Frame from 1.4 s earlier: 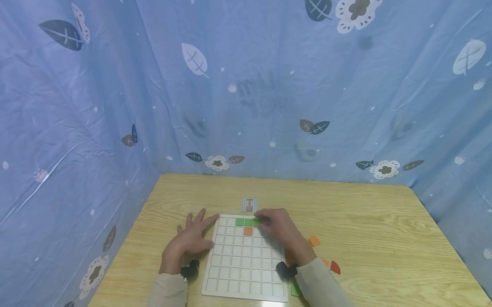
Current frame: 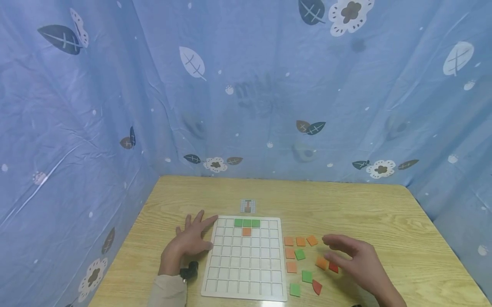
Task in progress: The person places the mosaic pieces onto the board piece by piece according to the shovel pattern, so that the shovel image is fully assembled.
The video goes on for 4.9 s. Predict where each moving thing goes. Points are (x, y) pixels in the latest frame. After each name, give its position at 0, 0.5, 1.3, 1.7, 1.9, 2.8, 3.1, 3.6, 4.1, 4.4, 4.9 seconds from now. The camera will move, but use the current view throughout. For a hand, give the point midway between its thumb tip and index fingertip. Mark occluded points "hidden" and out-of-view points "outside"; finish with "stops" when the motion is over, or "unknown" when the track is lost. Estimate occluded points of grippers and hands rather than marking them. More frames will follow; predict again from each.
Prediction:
orange square mosaic tile: (322, 263) (322, 263) (322, 263) (321, 263) (321, 263) (326, 258) (325, 250) (306, 234) (282, 227) (268, 228) (254, 235)
right hand: (326, 247) (345, 259) (328, 261) (323, 264) (323, 265) (329, 260) (328, 250) (309, 235) (286, 229) (272, 229) (258, 236)

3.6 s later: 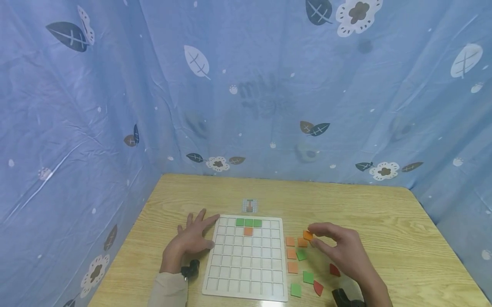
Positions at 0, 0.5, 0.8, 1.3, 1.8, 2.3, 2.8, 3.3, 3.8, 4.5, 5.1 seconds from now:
orange square mosaic tile: (308, 235) (285, 228) (271, 229) (256, 235) (250, 238) (248, 240) stops
right hand: (311, 237) (288, 230) (274, 230) (260, 236) (253, 239) (251, 240) (250, 242) (249, 241) (249, 241) (250, 239) (265, 237)

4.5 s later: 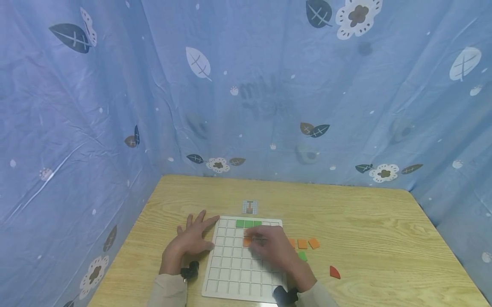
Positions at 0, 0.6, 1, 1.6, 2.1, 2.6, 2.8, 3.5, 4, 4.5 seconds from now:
right hand: (250, 241) (265, 238) (285, 239) (312, 244) (319, 243) (315, 241) (314, 241) (316, 243) (317, 244) (321, 244)

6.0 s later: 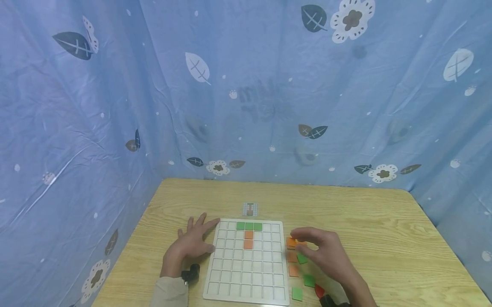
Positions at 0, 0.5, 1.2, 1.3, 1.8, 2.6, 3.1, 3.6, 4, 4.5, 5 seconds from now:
orange square mosaic tile: (292, 242) (276, 241) (258, 247) (255, 248) (250, 252) stops
right hand: (294, 243) (278, 242) (260, 248) (259, 250) (253, 253) (251, 255) (249, 256) (249, 256) (249, 256) (258, 249) (277, 242)

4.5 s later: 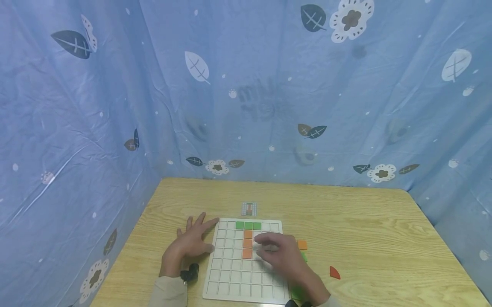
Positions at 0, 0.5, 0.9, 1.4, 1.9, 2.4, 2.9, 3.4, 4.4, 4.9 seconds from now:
right hand: (257, 248) (277, 242) (291, 243) (308, 242) (313, 240) (308, 241) (305, 243) (305, 245) (305, 245) (311, 241)

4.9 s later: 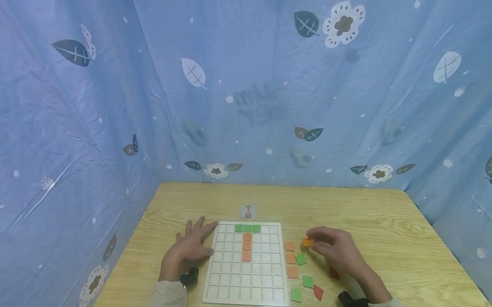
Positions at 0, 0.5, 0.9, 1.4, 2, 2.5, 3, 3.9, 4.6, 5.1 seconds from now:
orange square mosaic tile: (307, 242) (307, 246) (299, 249) (284, 251) (269, 258) (253, 262) (247, 266) stops
right hand: (310, 243) (310, 246) (301, 249) (286, 252) (271, 259) (257, 264) (248, 267) (248, 269) (247, 270) (250, 266)

